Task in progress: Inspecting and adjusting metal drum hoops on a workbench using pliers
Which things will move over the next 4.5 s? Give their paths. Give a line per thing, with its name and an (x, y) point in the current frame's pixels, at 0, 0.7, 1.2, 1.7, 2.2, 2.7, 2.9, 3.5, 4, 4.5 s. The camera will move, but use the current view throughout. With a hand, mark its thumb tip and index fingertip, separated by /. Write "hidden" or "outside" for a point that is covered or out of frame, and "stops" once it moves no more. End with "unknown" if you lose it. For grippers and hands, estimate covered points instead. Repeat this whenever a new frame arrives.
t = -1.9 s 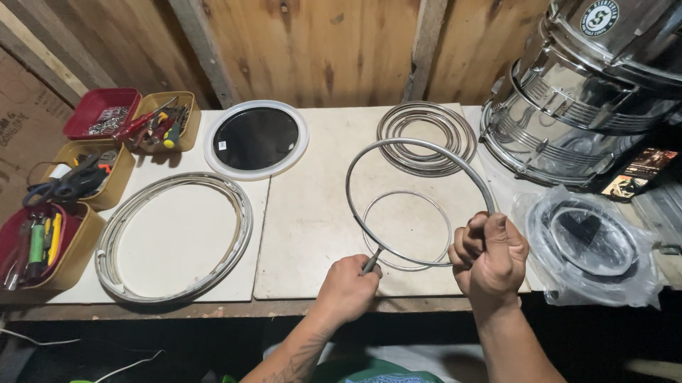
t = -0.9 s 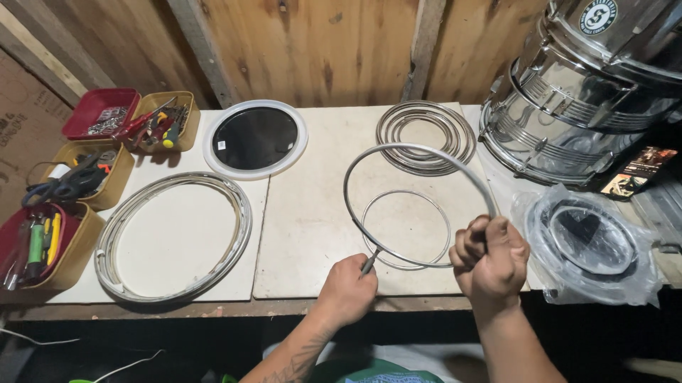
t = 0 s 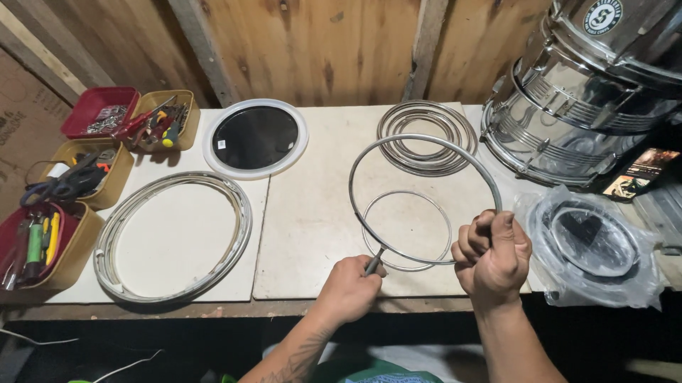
left hand: (370, 279)/(383, 278) (367, 280)/(372, 284) (369, 278)/(382, 278) (368, 273)/(364, 282) (367, 278)/(381, 277) (372, 279)/(384, 280) (379, 273)/(375, 285) (369, 278)/(370, 282) (361, 275)/(373, 269) (364, 279)/(376, 276)
right hand: (509, 212)/(483, 223) (509, 198)/(484, 213) (497, 209)/(471, 223) (493, 216)/(466, 228) (506, 206)/(479, 220) (495, 217)/(468, 231) (489, 223)/(466, 239) (503, 205)/(480, 221) (511, 204)/(489, 203) (504, 209)/(481, 205)

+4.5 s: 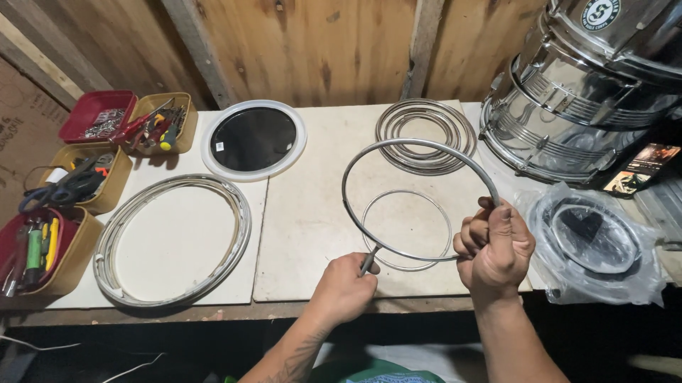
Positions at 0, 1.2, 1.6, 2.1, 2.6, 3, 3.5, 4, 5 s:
thin metal drum hoop: (421, 199) (424, 191) (419, 193) (415, 196) (422, 187) (423, 188) (418, 189) (416, 190) (410, 191)
right hand: (502, 207)/(480, 204) (509, 191)/(484, 192) (501, 199)/(476, 197) (495, 203)/(469, 202) (507, 182)/(484, 185) (509, 193)/(485, 193) (501, 199)/(478, 197) (500, 197)/(477, 196) (488, 201)/(464, 201)

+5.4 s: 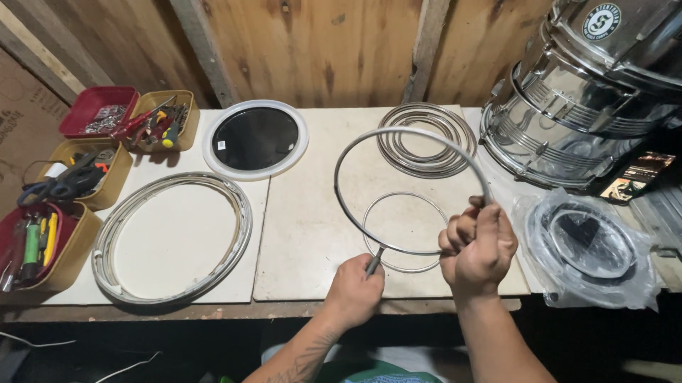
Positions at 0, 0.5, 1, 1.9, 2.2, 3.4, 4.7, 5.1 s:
thin metal drum hoop: (412, 190) (419, 186) (414, 190) (417, 195) (419, 199) (418, 196) (405, 184) (398, 185)
gray metal pliers: (374, 263) (377, 261) (379, 260) (358, 256) (359, 259) (362, 262) (354, 251) (353, 249)
left hand: (375, 271)/(369, 282) (374, 278)/(388, 274) (385, 271)/(385, 280) (354, 272)/(350, 275) (356, 277)/(360, 279) (356, 277)/(349, 281) (351, 268)/(363, 266) (355, 260)/(352, 271)
right hand: (495, 204)/(470, 203) (501, 200)/(477, 197) (490, 210)/(467, 207) (494, 198)/(475, 189) (496, 192)/(476, 192) (496, 181)/(474, 182) (482, 176)/(461, 177) (470, 182)/(450, 182)

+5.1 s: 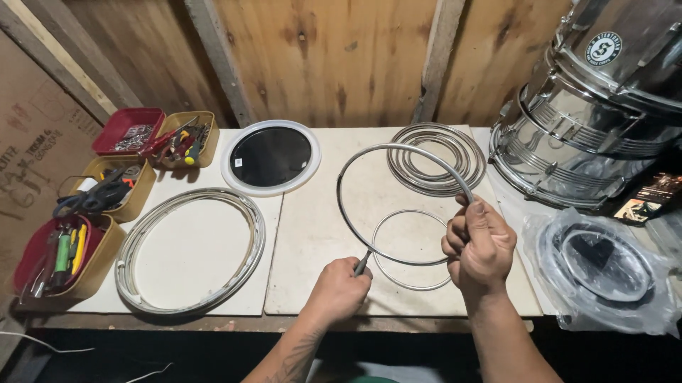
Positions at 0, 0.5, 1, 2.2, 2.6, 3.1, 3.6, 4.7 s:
thin metal drum hoop: (406, 203) (411, 201) (410, 206) (421, 206) (415, 211) (419, 205) stops
gray metal pliers: (362, 265) (364, 266) (367, 271) (376, 275) (374, 273) (372, 275) (376, 275) (379, 275)
left hand: (363, 276)/(361, 286) (363, 279)/(371, 281) (364, 287)/(375, 288) (372, 292)/(385, 291) (374, 283)/(367, 293) (369, 293)/(381, 289) (372, 291)/(386, 291) (376, 292)/(389, 292)
right hand: (476, 201)/(457, 201) (485, 191)/(464, 191) (485, 204)/(463, 203) (499, 211)/(476, 207) (490, 222)/(469, 216) (497, 208)/(476, 204) (495, 215)/(471, 212) (493, 215)/(473, 211)

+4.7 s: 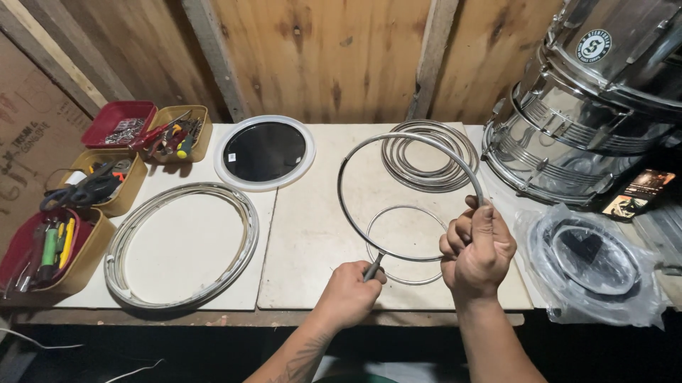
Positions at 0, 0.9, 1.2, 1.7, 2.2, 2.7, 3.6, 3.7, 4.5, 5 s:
thin metal drum hoop: (411, 197) (418, 192) (416, 200) (419, 206) (416, 208) (415, 208) (416, 207) (416, 207) (415, 211) (420, 203)
left hand: (370, 284)/(383, 285) (370, 285)/(373, 289) (356, 281)/(351, 285) (359, 288)/(370, 285) (364, 289)/(371, 292) (363, 287)/(357, 293) (369, 284)/(375, 291) (367, 285)/(375, 291) (370, 280)/(366, 291) (369, 282)/(361, 290)
right hand: (486, 206)/(467, 202) (496, 198)/(477, 196) (491, 203)/(478, 195) (498, 206)/(488, 199) (494, 211)/(485, 202) (492, 208)/(481, 203) (490, 211)/(481, 204) (490, 212)/(479, 204) (487, 223)/(477, 215) (495, 201)/(485, 197)

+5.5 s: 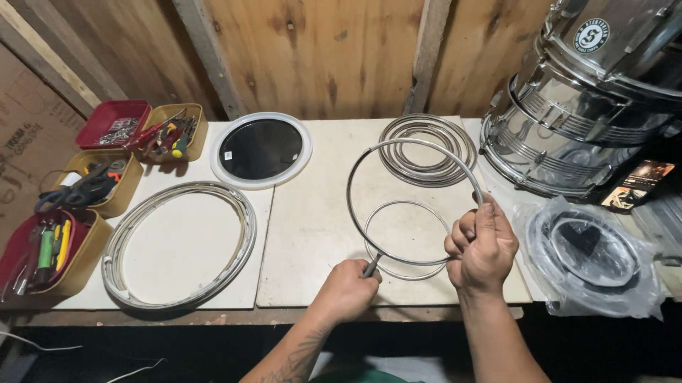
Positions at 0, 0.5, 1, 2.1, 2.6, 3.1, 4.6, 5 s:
left hand: (375, 278)/(368, 289) (367, 282)/(365, 290) (372, 284)/(383, 287) (372, 283)/(372, 290) (370, 282)/(383, 281) (368, 284)/(379, 286) (376, 281)/(369, 288) (376, 281)/(372, 291)
right hand: (489, 204)/(479, 193) (498, 208)/(487, 203) (499, 203)/(488, 196) (496, 195)/(483, 191) (500, 205)/(487, 197) (499, 209)/(488, 200) (484, 220)/(474, 208) (490, 205)/(481, 203)

